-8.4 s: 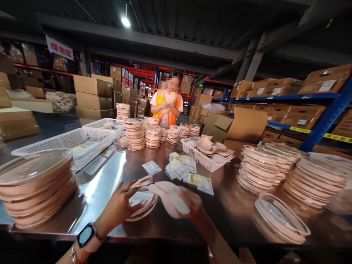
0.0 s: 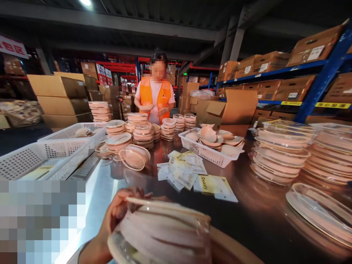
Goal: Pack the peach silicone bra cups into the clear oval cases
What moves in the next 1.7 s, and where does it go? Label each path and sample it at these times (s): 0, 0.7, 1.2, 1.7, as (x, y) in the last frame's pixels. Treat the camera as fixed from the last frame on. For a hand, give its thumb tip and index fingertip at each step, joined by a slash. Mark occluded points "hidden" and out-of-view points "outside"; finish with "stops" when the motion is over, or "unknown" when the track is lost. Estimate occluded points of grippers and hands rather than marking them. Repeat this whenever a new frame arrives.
clear oval case: hidden (161, 202) (139, 184) (135, 181)
peach silicone bra cups: hidden (164, 209) (177, 188) (183, 170)

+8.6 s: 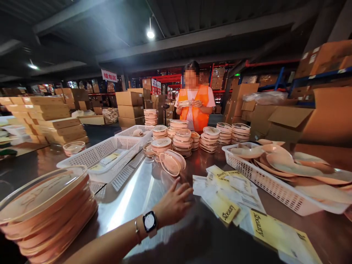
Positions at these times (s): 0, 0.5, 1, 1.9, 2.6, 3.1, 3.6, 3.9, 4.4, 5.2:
clear oval case: (172, 163) (175, 163) (178, 160) (196, 199) (191, 216) (194, 216) (195, 222) (165, 182) (160, 169) (160, 169)
peach silicone bra cups: (173, 163) (176, 164) (178, 160) (196, 197) (192, 215) (196, 217) (196, 224) (220, 197) (189, 204) (198, 226)
small white packet: hidden hidden hidden hidden hidden hidden hidden hidden (197, 218) (229, 196)
left hand: (188, 209)/(195, 200) (177, 162)/(184, 158) (171, 168)/(171, 150) (187, 217)/(182, 184) (177, 192)/(181, 189) (170, 199)/(174, 194) (166, 195)/(171, 187) (162, 177)/(155, 168) (190, 211)/(184, 190) (193, 211)/(189, 198)

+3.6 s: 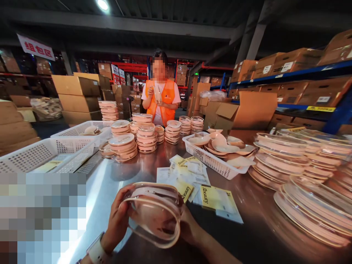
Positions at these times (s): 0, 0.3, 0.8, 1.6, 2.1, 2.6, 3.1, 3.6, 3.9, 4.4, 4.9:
clear oval case: (155, 213) (126, 181) (119, 169) stops
peach silicone bra cups: (156, 215) (177, 184) (150, 197) (158, 216) (164, 238) (180, 259) (181, 260) (170, 214) (154, 225) (157, 245) (156, 246)
small white packet: hidden hidden (156, 211) (186, 181) stops
left hand: (123, 197)/(131, 186) (120, 178)/(114, 169) (151, 204)/(146, 185) (153, 204)/(152, 191) (154, 205)/(157, 199) (158, 236)/(158, 224) (158, 240)/(153, 227) (162, 220)/(166, 226) (156, 210)/(158, 214) (143, 196)/(149, 210) (146, 202)/(155, 208)

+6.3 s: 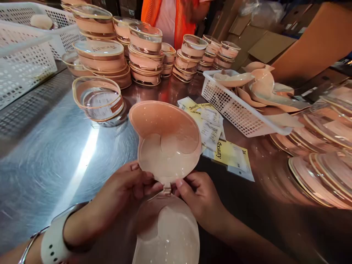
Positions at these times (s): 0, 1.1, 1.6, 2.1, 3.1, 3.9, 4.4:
peach silicone bra cups: (167, 180) (169, 179) (166, 178) (115, 190) (121, 194) (147, 175) (162, 192)
left hand: (163, 174)/(152, 175) (162, 177)/(164, 180) unknown
right hand: (173, 180)/(175, 195) (177, 185)/(170, 194) (174, 184)/(168, 195) (185, 181)/(164, 180) (149, 247)/(134, 197) (163, 185)/(157, 165) (161, 216)/(157, 208)

